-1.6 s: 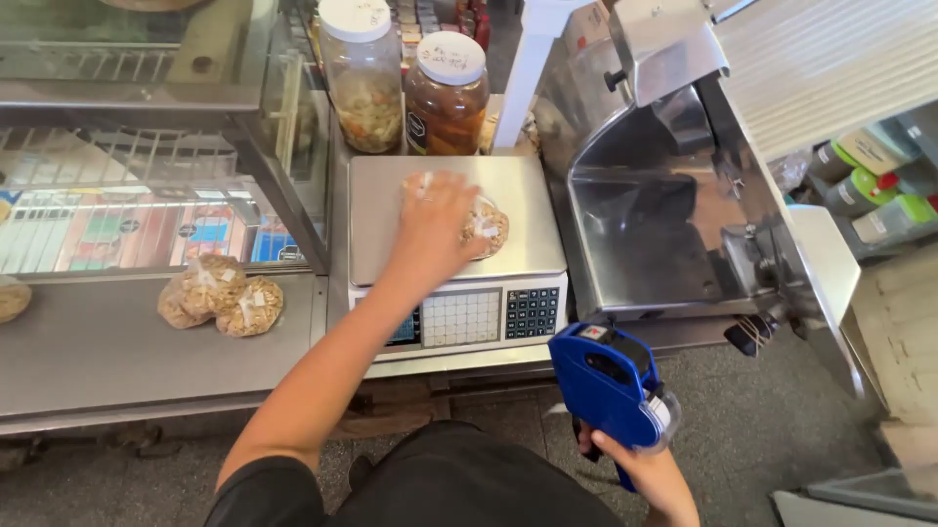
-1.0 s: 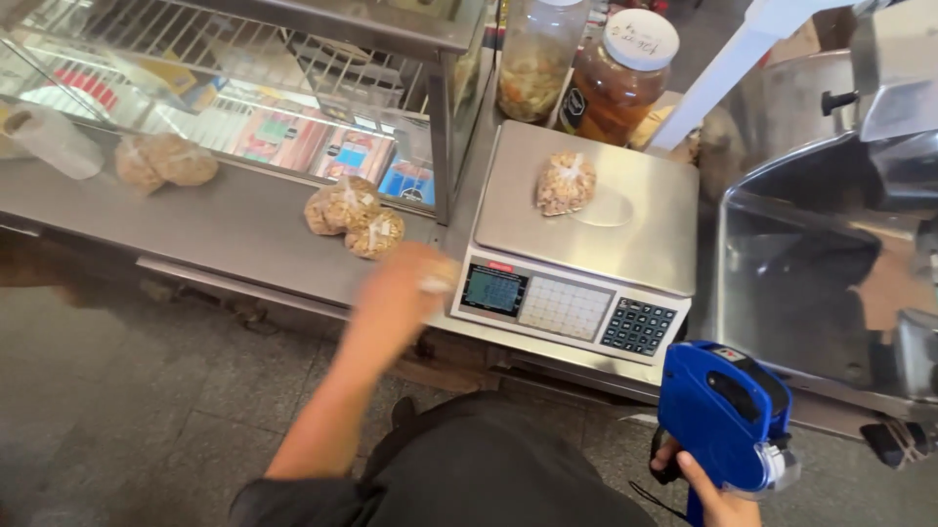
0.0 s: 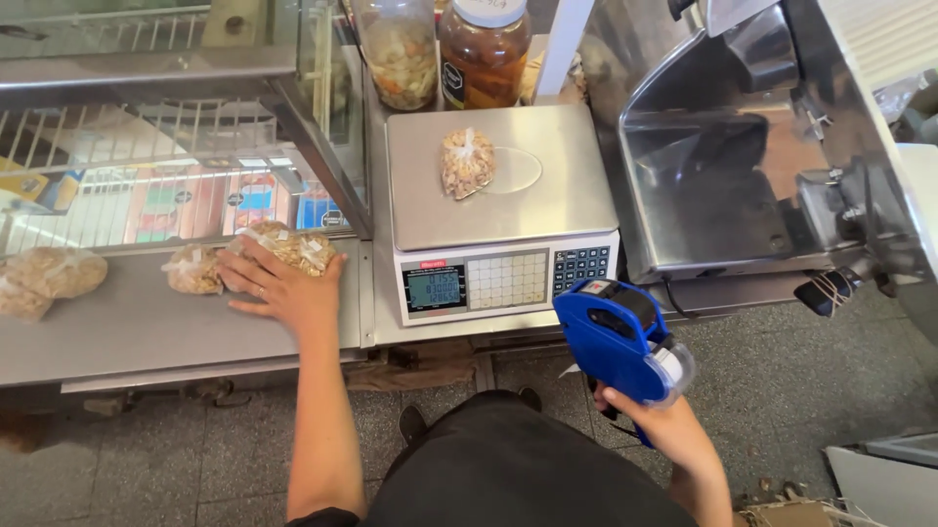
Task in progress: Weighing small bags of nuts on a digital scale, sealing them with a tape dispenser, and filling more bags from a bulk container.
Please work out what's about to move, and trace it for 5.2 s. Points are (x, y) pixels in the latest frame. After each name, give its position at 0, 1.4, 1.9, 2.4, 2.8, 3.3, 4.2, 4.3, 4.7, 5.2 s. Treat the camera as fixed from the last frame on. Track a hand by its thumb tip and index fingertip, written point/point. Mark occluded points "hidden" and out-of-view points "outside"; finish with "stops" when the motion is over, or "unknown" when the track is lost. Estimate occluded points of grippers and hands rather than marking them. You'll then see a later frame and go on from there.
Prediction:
blue price label gun: (621, 343) (529, 334) (531, 331) (529, 327) (528, 329) (525, 329) (526, 331) (526, 331) (516, 292) (546, 172)
left hand: (345, 253)/(236, 244) (553, 363)/(505, 267) (553, 353)/(506, 262) (553, 345)/(506, 256) (548, 346)/(502, 258) (546, 347)/(502, 259) (546, 350)/(501, 263) (545, 350)/(501, 263) (543, 327)/(456, 236) (476, 200)/(463, 143)
right hand: (603, 394)/(602, 391) (577, 319)/(565, 313) (574, 317)/(560, 323) (574, 316)/(558, 312) (563, 323)/(561, 313) (563, 319)/(560, 319) (568, 320)/(556, 315) (568, 321)/(557, 314) (523, 381)/(536, 322) (531, 236)/(536, 257)

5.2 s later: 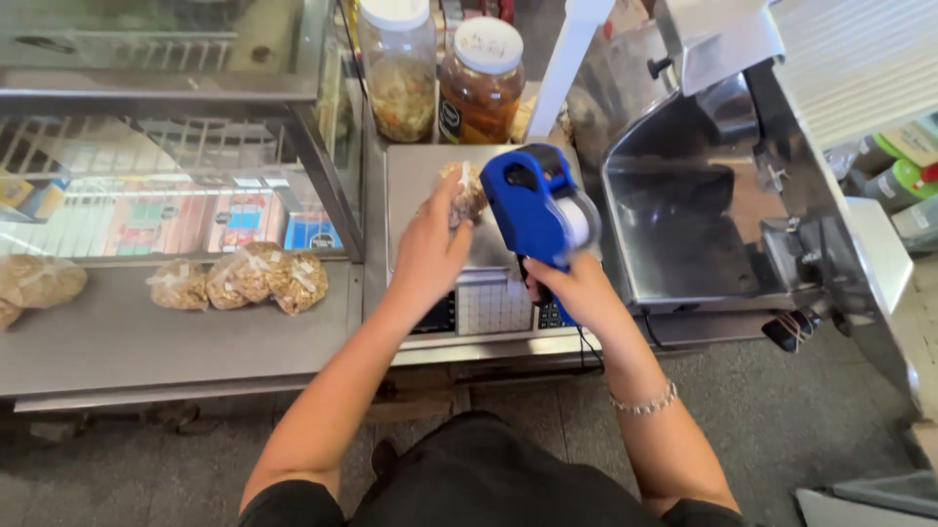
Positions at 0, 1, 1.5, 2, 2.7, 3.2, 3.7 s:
blue price label gun: (536, 208) hidden hidden (587, 378) (611, 363) (631, 352) (581, 373)
small bag of nuts: (463, 193) (454, 192) (441, 195) (441, 195) (440, 189) (126, 289) (103, 273)
small bag of nuts: (44, 281) (44, 281) (39, 275) (221, 286) (512, 193) stops
left hand: (471, 230)/(462, 176) (462, 208)/(438, 163) (81, 281)/outside (244, 304)/(200, 262) (485, 209)/(475, 167) (185, 297)/(159, 257) (179, 275)/(168, 261)

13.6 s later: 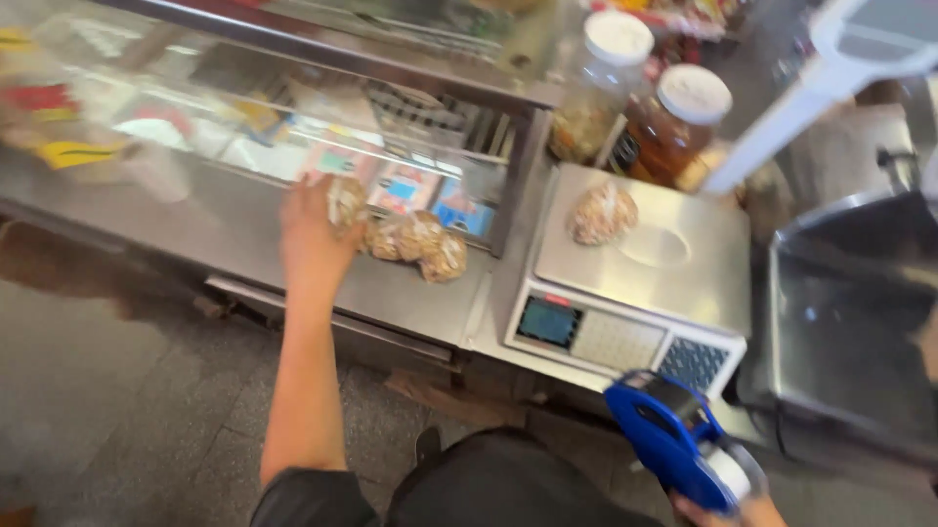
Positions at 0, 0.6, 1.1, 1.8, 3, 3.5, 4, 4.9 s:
blue price label gun: (680, 439) (727, 434) (641, 388) (670, 413) (671, 415) (668, 409) (676, 410) (676, 419)
small bag of nuts: (340, 205) (319, 205) stops
left hand: (360, 229)/(338, 186) (588, 447)/(605, 412) (633, 446)/(625, 322) (650, 479)/(651, 353) (667, 481)/(658, 349) (662, 476)/(651, 346) (668, 474)/(661, 344) (664, 482)/(663, 356)
right hand: (678, 516)/(714, 451) (658, 462)/(657, 450) (635, 464)/(609, 417) (728, 415)/(696, 405) (730, 416)/(699, 419) (724, 412)/(695, 416) (738, 413)/(702, 416) (734, 423)/(705, 429)

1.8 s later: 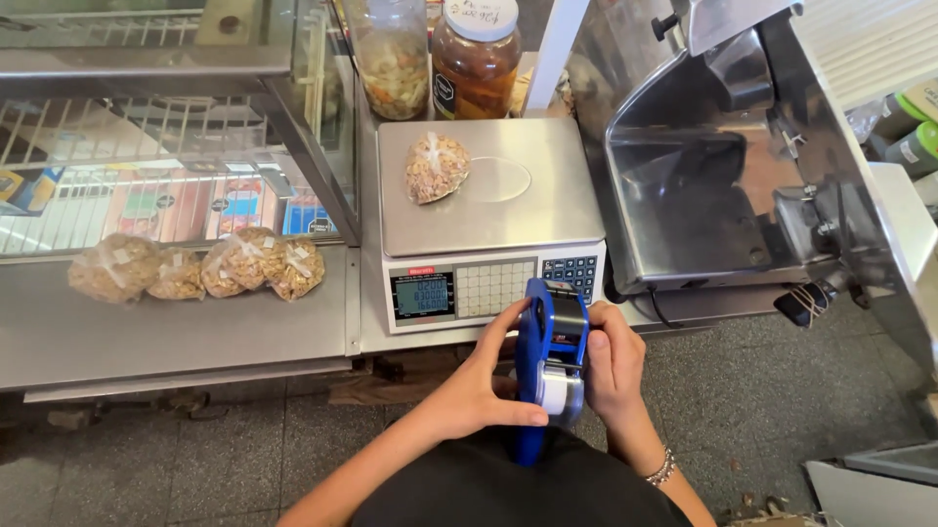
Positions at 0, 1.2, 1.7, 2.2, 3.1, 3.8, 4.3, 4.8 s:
right hand: (601, 333)/(577, 331) (604, 332)/(583, 342) (596, 331)/(579, 341) (607, 327)/(584, 339) (607, 338)/(590, 350) (595, 317)/(597, 371) (597, 324)/(585, 346) (600, 322)/(591, 351)

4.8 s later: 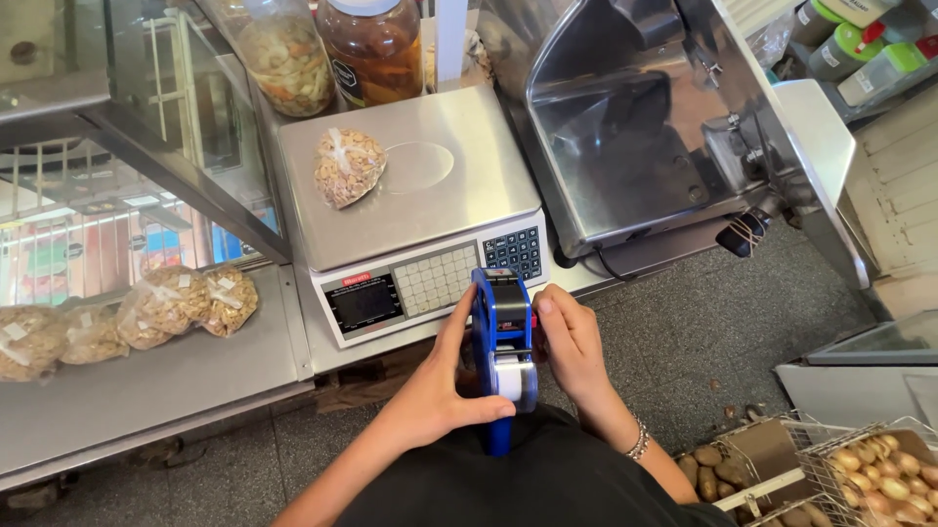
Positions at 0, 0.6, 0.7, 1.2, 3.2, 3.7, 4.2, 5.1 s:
blue price label gun: (504, 341) (503, 341) (504, 340) (503, 342) hidden hidden (591, 329) (424, 372)
left hand: (513, 408)/(470, 284) (515, 408)/(469, 284) (515, 408)/(469, 284) (513, 407)/(469, 284) (390, 196)/(361, 152) (371, 187)/(357, 154) (300, 283)/(302, 251) (439, 413)/(414, 380)

